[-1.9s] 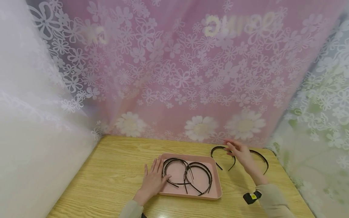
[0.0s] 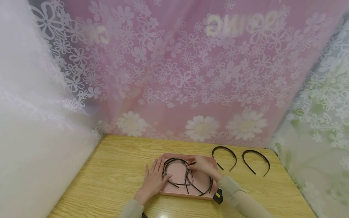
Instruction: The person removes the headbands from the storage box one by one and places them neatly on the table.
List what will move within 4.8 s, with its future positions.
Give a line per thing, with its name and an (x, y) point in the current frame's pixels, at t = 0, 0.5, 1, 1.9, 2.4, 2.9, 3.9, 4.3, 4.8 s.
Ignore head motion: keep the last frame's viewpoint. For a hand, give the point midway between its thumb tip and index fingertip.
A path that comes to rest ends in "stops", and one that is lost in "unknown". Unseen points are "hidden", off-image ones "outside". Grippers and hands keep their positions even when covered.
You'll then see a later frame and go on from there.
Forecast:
black wavy-toothed headband: (178, 171) (185, 168) (188, 163) (192, 154) (200, 150) (211, 152) (229, 160) (233, 164) (235, 172)
right hand: (190, 163) (195, 160) (201, 155) (208, 150) (216, 148) (227, 151) (246, 160) (251, 165) (252, 173)

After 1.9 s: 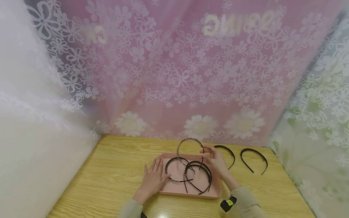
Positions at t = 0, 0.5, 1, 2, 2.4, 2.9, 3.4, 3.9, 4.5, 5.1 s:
black wavy-toothed headband: (190, 153) (199, 149) (209, 151) (227, 159) (231, 163) (233, 171) (234, 180) (235, 184) stops
right hand: (206, 149) (215, 147) (225, 150) (244, 159) (249, 164) (250, 172) (250, 181) (252, 187) stops

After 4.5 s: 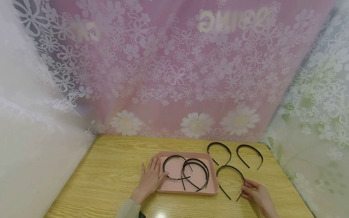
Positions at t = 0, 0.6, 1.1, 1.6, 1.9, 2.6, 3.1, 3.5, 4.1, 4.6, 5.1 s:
black wavy-toothed headband: (177, 167) (177, 167) (177, 167) (177, 167) (177, 167) (177, 167) (177, 167) (177, 167) (175, 170) (174, 175) (179, 171)
right hand: (247, 182) (247, 182) (247, 173) (237, 162) (227, 158) (204, 150) (189, 150) (185, 153) (181, 157) (180, 164) (185, 158)

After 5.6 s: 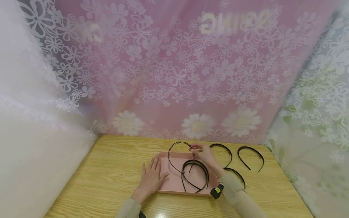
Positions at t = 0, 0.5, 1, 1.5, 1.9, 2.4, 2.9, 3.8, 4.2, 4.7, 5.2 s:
black wavy-toothed headband: (181, 157) (185, 151) (190, 150) (202, 148) (210, 149) (221, 152) (229, 155) (247, 161) (255, 164) (262, 171) (263, 180)
right hand: (194, 148) (200, 144) (206, 143) (217, 142) (226, 143) (236, 147) (245, 151) (261, 158) (270, 161) (276, 168) (279, 176)

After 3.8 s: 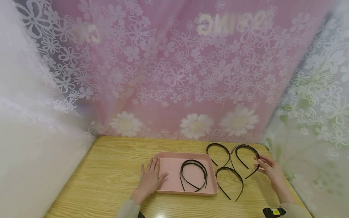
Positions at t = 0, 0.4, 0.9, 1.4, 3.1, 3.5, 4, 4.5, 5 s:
black wavy-toothed headband: (245, 160) (252, 162) (259, 170) (261, 179) (262, 185) stops
right hand: (259, 157) (267, 159) (274, 166) (276, 174) (277, 177) (269, 166) (255, 159) (235, 152) (218, 151)

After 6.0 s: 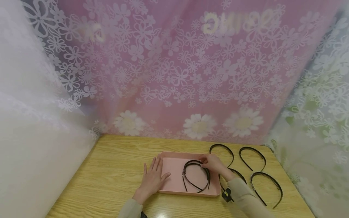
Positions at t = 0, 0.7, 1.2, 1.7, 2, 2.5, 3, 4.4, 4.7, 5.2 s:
thin black toothed headband: (197, 175) (199, 176) (201, 176) (201, 176) (201, 174) (204, 165) (210, 163) (234, 178) (235, 183) (238, 194)
right hand: (203, 162) (204, 163) (206, 161) (208, 161) (209, 159) (214, 151) (221, 150) (246, 165) (249, 171) (251, 181)

